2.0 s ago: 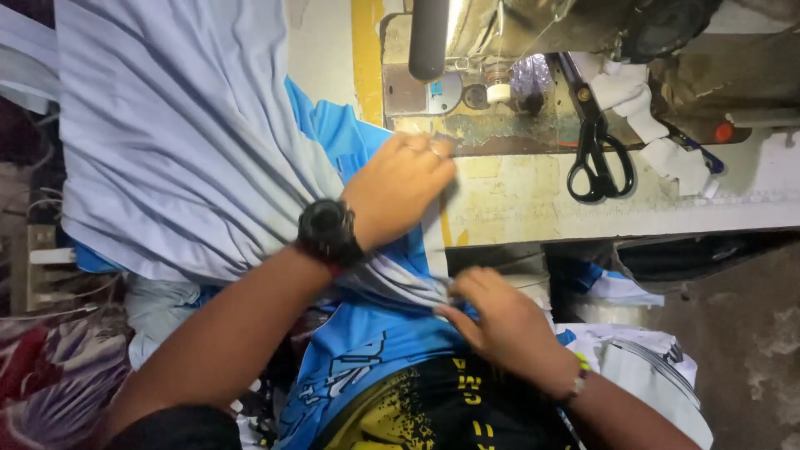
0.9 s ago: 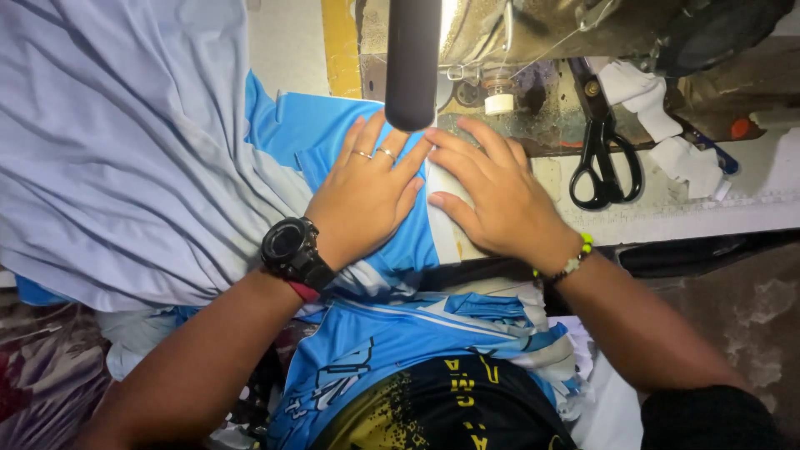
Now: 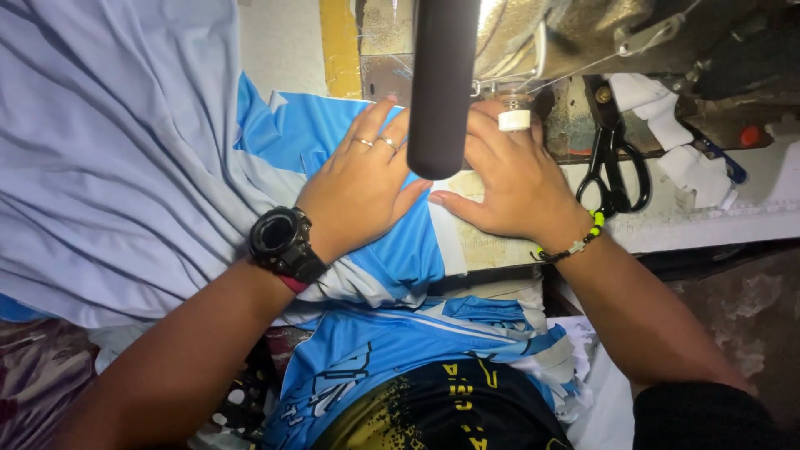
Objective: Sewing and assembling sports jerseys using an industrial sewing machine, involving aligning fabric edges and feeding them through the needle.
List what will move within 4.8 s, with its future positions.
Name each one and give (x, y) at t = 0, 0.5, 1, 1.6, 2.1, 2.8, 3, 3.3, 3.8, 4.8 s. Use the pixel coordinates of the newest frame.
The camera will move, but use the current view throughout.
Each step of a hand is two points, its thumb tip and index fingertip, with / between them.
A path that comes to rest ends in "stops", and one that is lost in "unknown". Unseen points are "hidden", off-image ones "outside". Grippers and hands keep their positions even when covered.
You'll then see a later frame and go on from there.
blue and white sports jersey: (225, 188) (218, 181) (225, 175) (226, 174) (217, 170) (227, 189) (226, 196) (227, 202) (230, 193) (222, 194)
left hand: (431, 183)/(426, 123) (433, 177)/(432, 132) (419, 159)/(429, 131) (422, 161)/(429, 111) (431, 161)/(432, 117) (440, 270)/(437, 278) (436, 280)/(441, 288) (447, 298)/(440, 297) (449, 186)/(436, 118) (426, 223)/(439, 169)
right hand: (432, 198)/(445, 136) (431, 194)/(433, 128) (437, 186)/(438, 113) (429, 178)/(436, 110) (623, 151)/(629, 143) (454, 147)/(425, 149) (442, 145)/(425, 154) (442, 262)/(431, 244) (454, 244)/(446, 237) (447, 258)/(442, 250)

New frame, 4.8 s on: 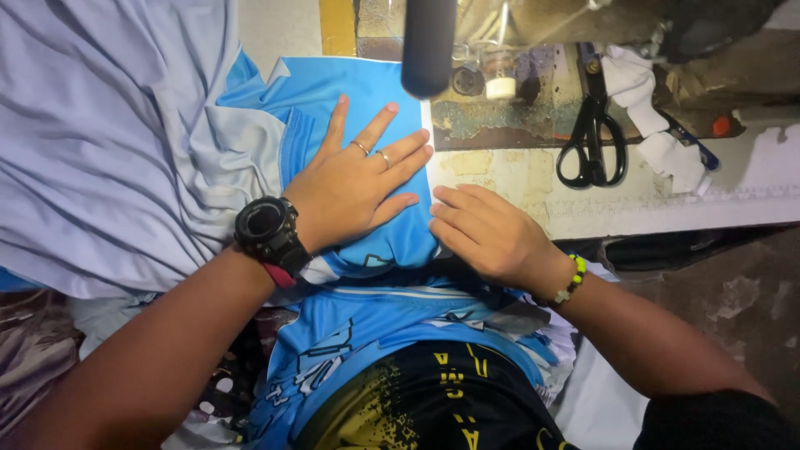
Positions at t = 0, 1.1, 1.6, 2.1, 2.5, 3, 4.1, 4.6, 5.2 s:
blue and white sports jersey: (219, 162) (195, 157) (193, 180) (202, 174) (215, 177) (228, 177) (227, 148) (226, 129) (219, 133)
right hand: (437, 228)/(432, 222) (437, 116)/(413, 110) (446, 111)/(421, 106) (446, 112)/(424, 107) (442, 114)/(419, 111) (439, 270)/(419, 256) (432, 270)/(416, 253) (433, 212)/(415, 204) (432, 188)/(412, 183)

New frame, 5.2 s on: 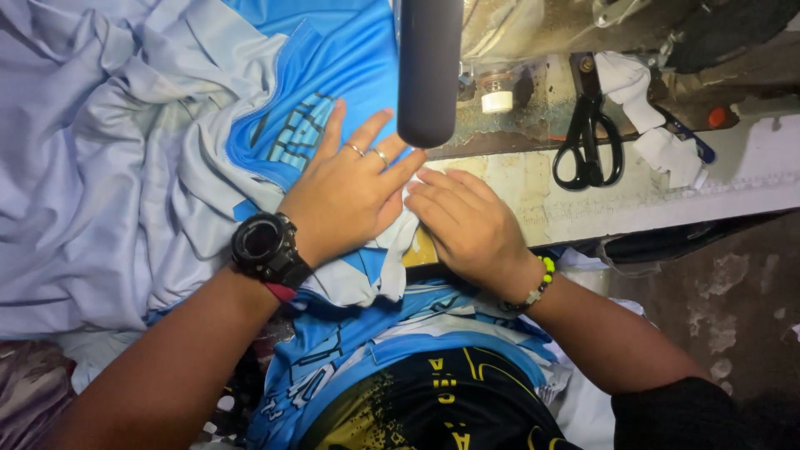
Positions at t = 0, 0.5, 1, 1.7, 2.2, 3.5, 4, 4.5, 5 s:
blue and white sports jersey: (200, 162) (192, 143) (162, 122) (158, 123) (139, 128) (163, 145) (159, 154) (169, 143) (158, 139)
left hand: (401, 183)/(420, 152) (389, 132)/(385, 133) (420, 190)/(387, 177) (423, 219)/(421, 237) (398, 119)/(402, 129) (400, 149)/(409, 113) (400, 128)/(411, 122) (400, 163)/(408, 143) (380, 112)/(393, 98)
right hand: (427, 205)/(407, 200) (432, 151)/(408, 150) (426, 129)/(401, 120) (421, 172)/(422, 178) (414, 181)/(415, 185) (417, 144)/(410, 135) (418, 149)/(415, 150) (409, 190)/(406, 175) (410, 143)/(407, 116)

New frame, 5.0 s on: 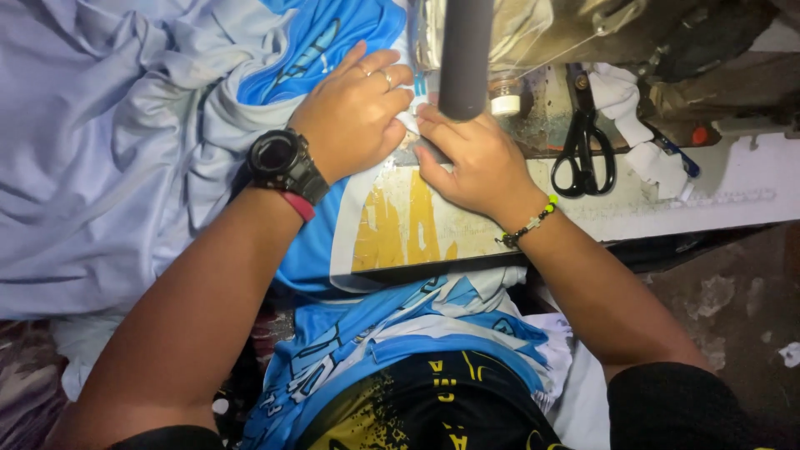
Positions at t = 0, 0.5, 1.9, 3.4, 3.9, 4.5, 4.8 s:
blue and white sports jersey: (188, 131) (192, 176) (195, 129) (196, 128) (194, 124) stops
left hand: (392, 117)/(404, 105) (357, 210)/(344, 211) (371, 165)/(386, 138) (384, 147)/(391, 131) (381, 149)/(407, 132) (378, 129)/(413, 114) (391, 165)/(391, 147)
right hand: (419, 145)/(417, 121) (417, 139)/(424, 112) (420, 172)/(420, 166) (419, 178)/(417, 182) (417, 180)/(408, 174) (421, 150)/(414, 148) (430, 130)/(414, 131)

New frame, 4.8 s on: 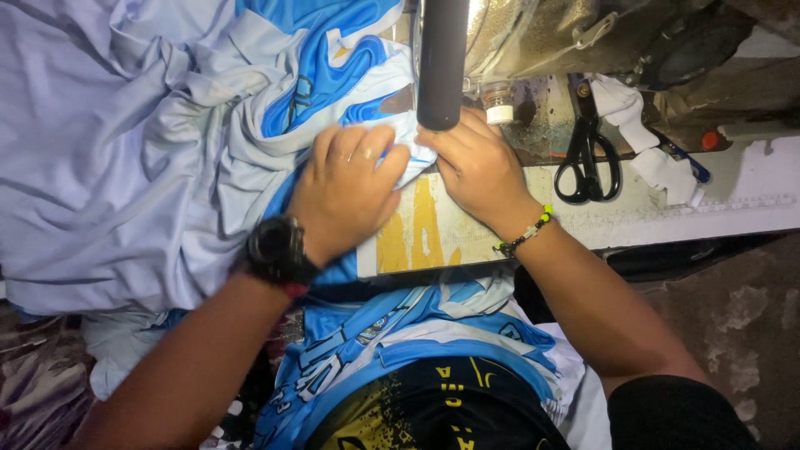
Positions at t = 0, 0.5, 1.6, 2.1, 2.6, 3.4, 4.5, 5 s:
blue and white sports jersey: (206, 138) (222, 167) (220, 132) (205, 162) (214, 154) (235, 153) (233, 166) (232, 167)
left hand: (395, 171)/(394, 154) (448, 282)/(436, 281) (409, 119)/(417, 134) (407, 123)/(402, 124) (407, 174)/(418, 132) (397, 277)/(381, 263) (426, 178)/(418, 155) (423, 203)/(429, 176)
right hand: (432, 137)/(416, 138) (427, 151)/(419, 153) (435, 131)/(432, 139) (440, 103)/(430, 102) (432, 161)/(417, 160) (427, 133)/(413, 130) (433, 244)/(417, 227) (427, 247)/(417, 233)

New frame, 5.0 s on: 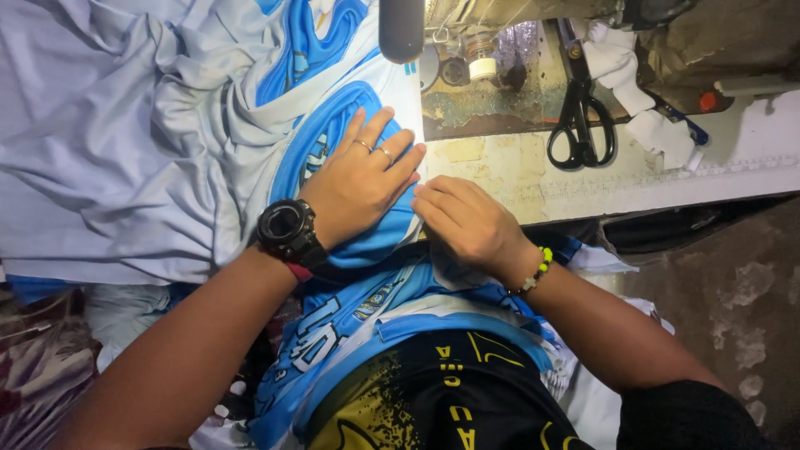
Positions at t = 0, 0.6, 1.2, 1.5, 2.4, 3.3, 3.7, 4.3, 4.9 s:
blue and white sports jersey: (219, 138) (224, 128) (199, 127) (186, 131) (183, 123) (221, 143) (231, 135) (237, 123) (230, 128)
left hand: (416, 173)/(421, 145) (414, 147)/(421, 116) (366, 22)/(372, 11) outside (380, 232)/(370, 238) (408, 184)/(400, 189) (418, 143)/(412, 103) (410, 141)/(424, 98) (408, 173)/(420, 136)
right hand: (419, 215)/(409, 202) (414, 177)/(405, 167) (431, 109)/(402, 99) (433, 108)/(406, 99) (425, 204)/(418, 178) (420, 222)/(412, 212) (448, 222)/(430, 212) (427, 196)/(416, 191) (420, 216)/(412, 196)

